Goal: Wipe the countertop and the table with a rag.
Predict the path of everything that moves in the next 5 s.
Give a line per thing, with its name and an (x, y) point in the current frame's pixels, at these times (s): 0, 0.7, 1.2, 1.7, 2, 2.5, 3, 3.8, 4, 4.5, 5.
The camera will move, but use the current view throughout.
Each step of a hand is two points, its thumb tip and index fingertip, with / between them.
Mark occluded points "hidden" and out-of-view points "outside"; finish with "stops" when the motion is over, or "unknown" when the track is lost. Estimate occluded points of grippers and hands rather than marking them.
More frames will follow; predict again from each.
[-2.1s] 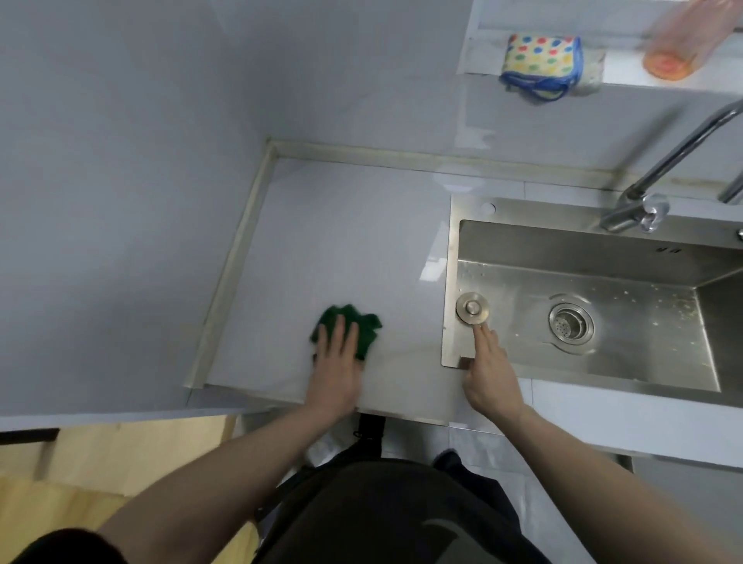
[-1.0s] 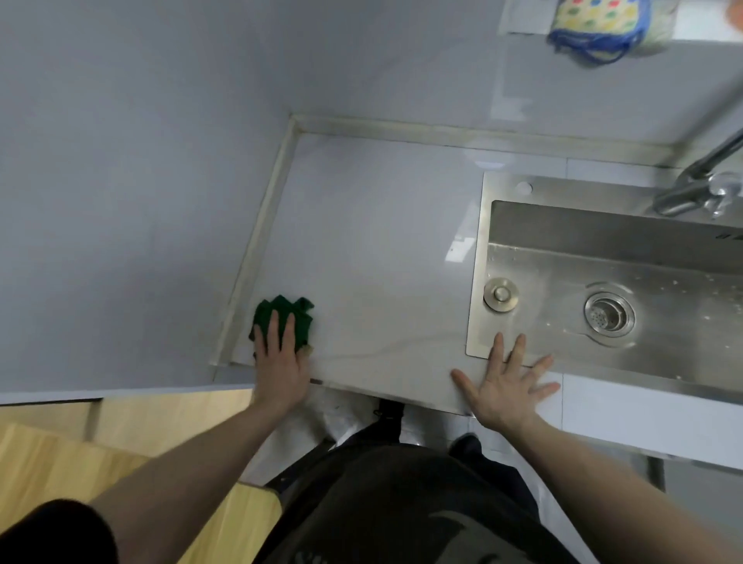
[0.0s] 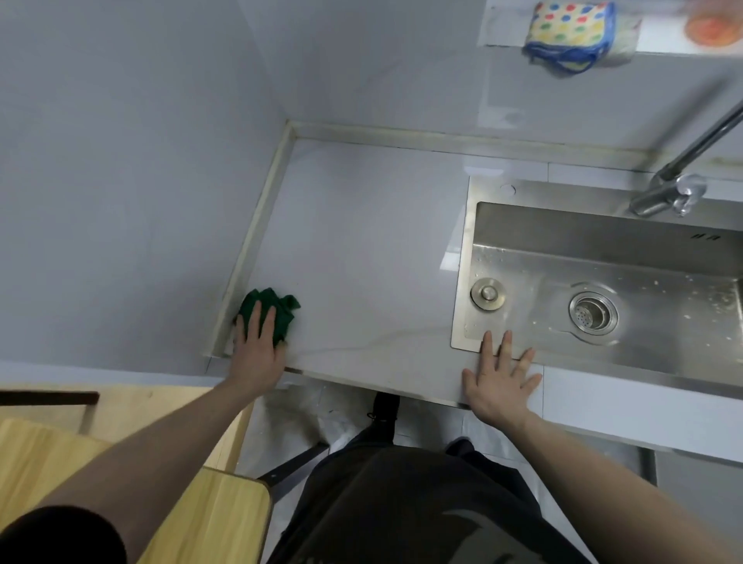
green rag: (267, 314) (499, 370) (397, 335) (521, 376) (601, 391) (511, 384) (720, 419) outside outside outside outside
left hand: (277, 343)/(266, 315) (511, 411)/(509, 362) (417, 362)/(399, 323) (543, 414)/(534, 366) (628, 427)/(612, 378) (541, 412)/(507, 367) outside/(735, 408) outside outside outside outside
right hand: (465, 369)/(487, 336) (599, 414)/(614, 378) (593, 413)/(617, 380) (622, 427)/(641, 386) (712, 452)/(736, 410) outside outside outside outside outside outside

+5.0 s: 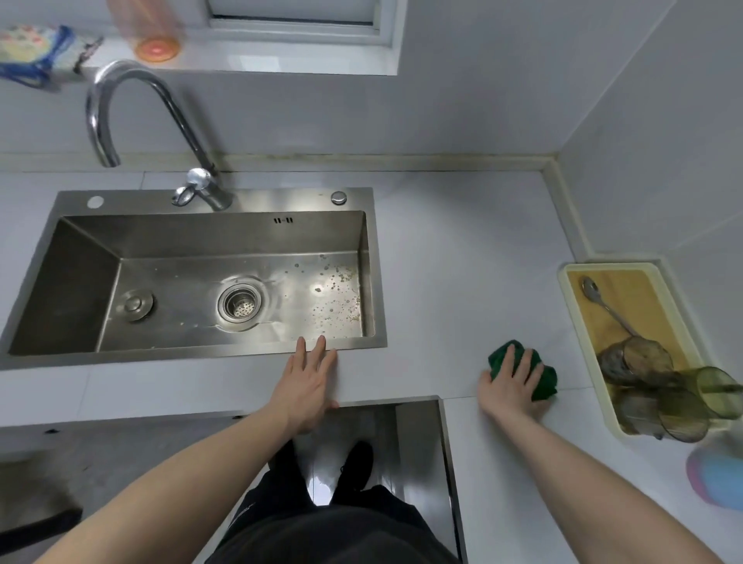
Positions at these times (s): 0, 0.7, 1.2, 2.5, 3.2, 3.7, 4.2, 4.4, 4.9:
green rag: (521, 370) (520, 355) (422, 315) (426, 265) (462, 214) (436, 227) (515, 227) (462, 202) (482, 206)
left hand: (340, 397)/(327, 346) (347, 383)/(364, 322) (344, 379)/(369, 323) (369, 338)/(389, 278) (368, 333)/(385, 272) (370, 321)/(387, 270) stops
right hand: (490, 370)/(512, 348) (493, 363)/(510, 334) (398, 333)/(407, 299) (417, 277)/(411, 252) (447, 227)/(448, 202) (427, 235)/(422, 214) (498, 231)/(509, 212) (445, 215)/(450, 189) (462, 218)/(471, 194)

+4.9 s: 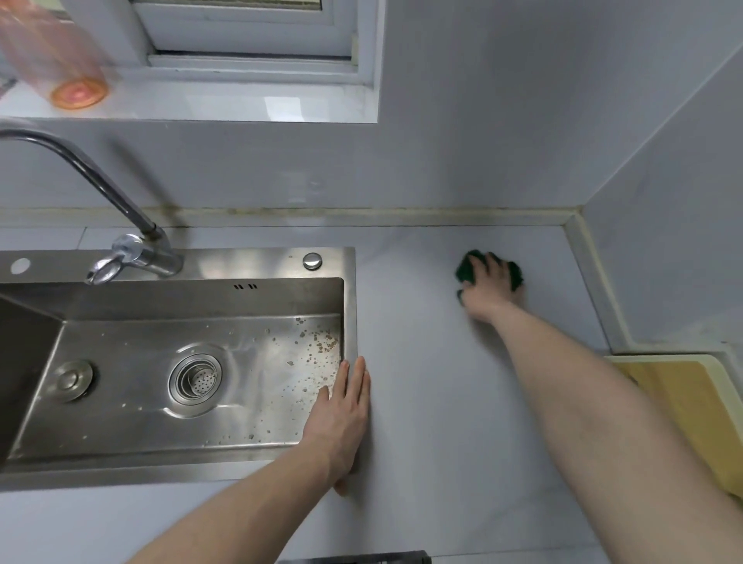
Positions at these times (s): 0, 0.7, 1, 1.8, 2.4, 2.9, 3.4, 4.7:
green rag: (489, 273) (398, 293) (499, 303) (487, 404) (470, 405) outside outside outside
left hand: (339, 440)/(363, 365) (343, 455)/(365, 367) (345, 464)/(367, 368) (348, 496)/(367, 369) (348, 493)/(367, 369) (346, 504)/(364, 372) (344, 496)/(376, 414) outside
right hand: (464, 288)/(475, 257) (384, 319)/(374, 283) (474, 316)/(485, 286) (464, 423)/(469, 382) (439, 422)/(453, 382) outside outside/(492, 532) outside

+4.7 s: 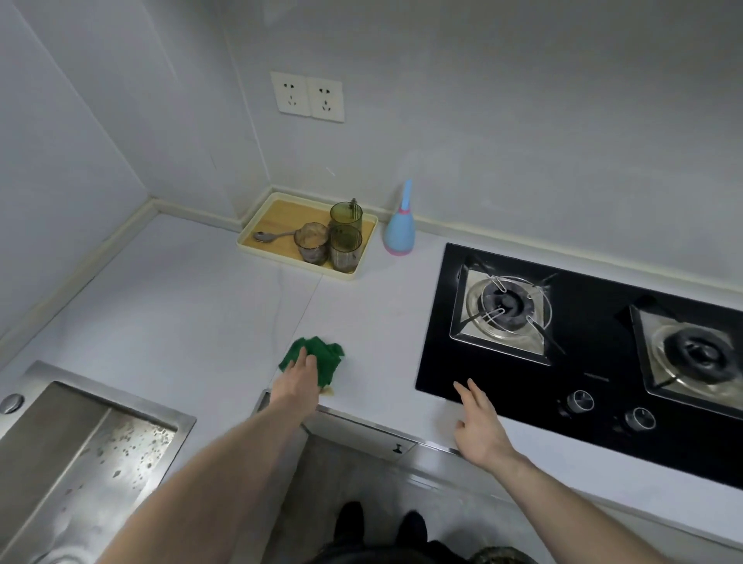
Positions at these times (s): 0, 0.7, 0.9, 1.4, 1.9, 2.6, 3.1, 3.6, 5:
green rag: (312, 361) (313, 361) (368, 373) (391, 390) (416, 356) (433, 356) (427, 368) (533, 398) (525, 419)
left hand: (312, 386)/(311, 363) (323, 393)/(320, 352) (368, 412)/(375, 364) (384, 428)/(398, 382) (425, 376)/(423, 349) (426, 391)/(453, 354) (443, 387)/(438, 372) (543, 444)/(547, 397) (394, 435)/(383, 393)
right hand: (465, 423)/(459, 382) (471, 444)/(473, 401) (497, 452)/(497, 406) (542, 477)/(538, 431) (525, 464)/(528, 417) (552, 472)/(552, 423) (619, 501)/(614, 447) (710, 549)/(692, 490) (531, 446)/(532, 394)

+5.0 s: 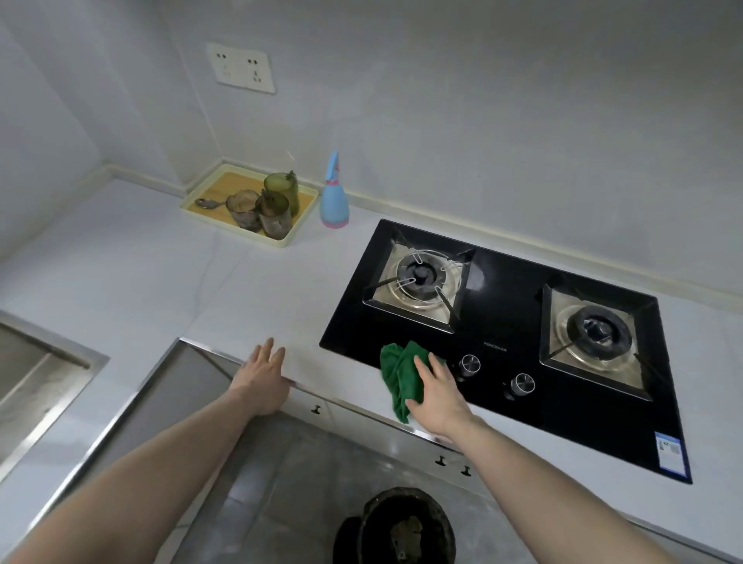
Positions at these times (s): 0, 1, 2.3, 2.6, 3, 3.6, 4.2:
green rag: (407, 374) (318, 366) (431, 399) (525, 447) (426, 390) (302, 329) (368, 396)
left hand: (281, 380)/(280, 344) (257, 384)/(284, 345) (266, 394)/(281, 354) (275, 392)/(282, 363) (282, 399)/(291, 364) (274, 401)/(295, 353) (274, 393)/(291, 356)
right hand: (407, 398)/(419, 353) (338, 384)/(310, 350) (444, 427)/(434, 385) (539, 473)/(533, 435) (449, 410)/(435, 375) (314, 346)/(294, 314) (394, 413)/(362, 386)

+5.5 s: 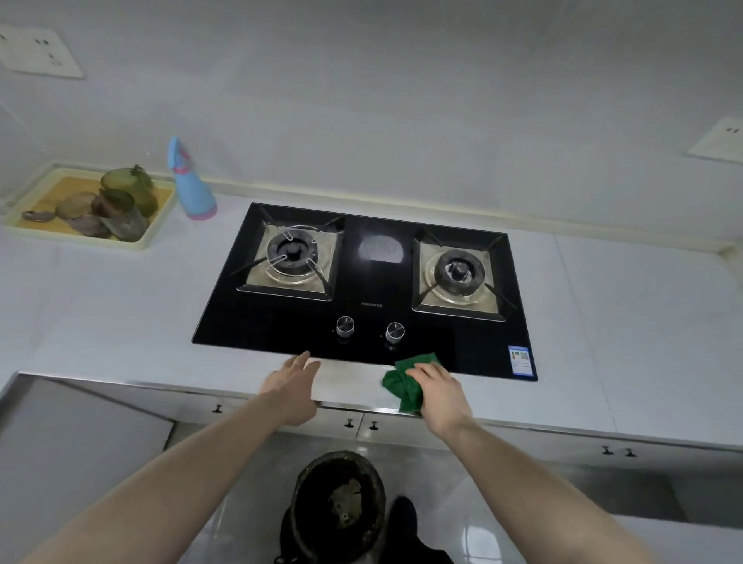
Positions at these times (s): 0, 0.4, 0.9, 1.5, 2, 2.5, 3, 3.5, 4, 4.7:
green rag: (410, 381) (496, 383) (461, 394) (551, 366) (624, 360) (566, 345) (694, 347) (672, 387) (656, 348) (677, 351)
left hand: (308, 400)/(316, 357) (341, 417)/(343, 373) (361, 430)/(362, 401) (458, 383)/(461, 352) (501, 384)/(495, 349) (502, 384)/(493, 354) stops
right hand: (426, 403)/(407, 366) (515, 401)/(502, 362) (475, 411)/(457, 378) (539, 381)/(542, 355) (623, 372)/(619, 350) (570, 357)/(555, 336) (709, 361)/(700, 338) (672, 398)/(671, 380) (662, 361)/(658, 336) (669, 361)/(674, 352)

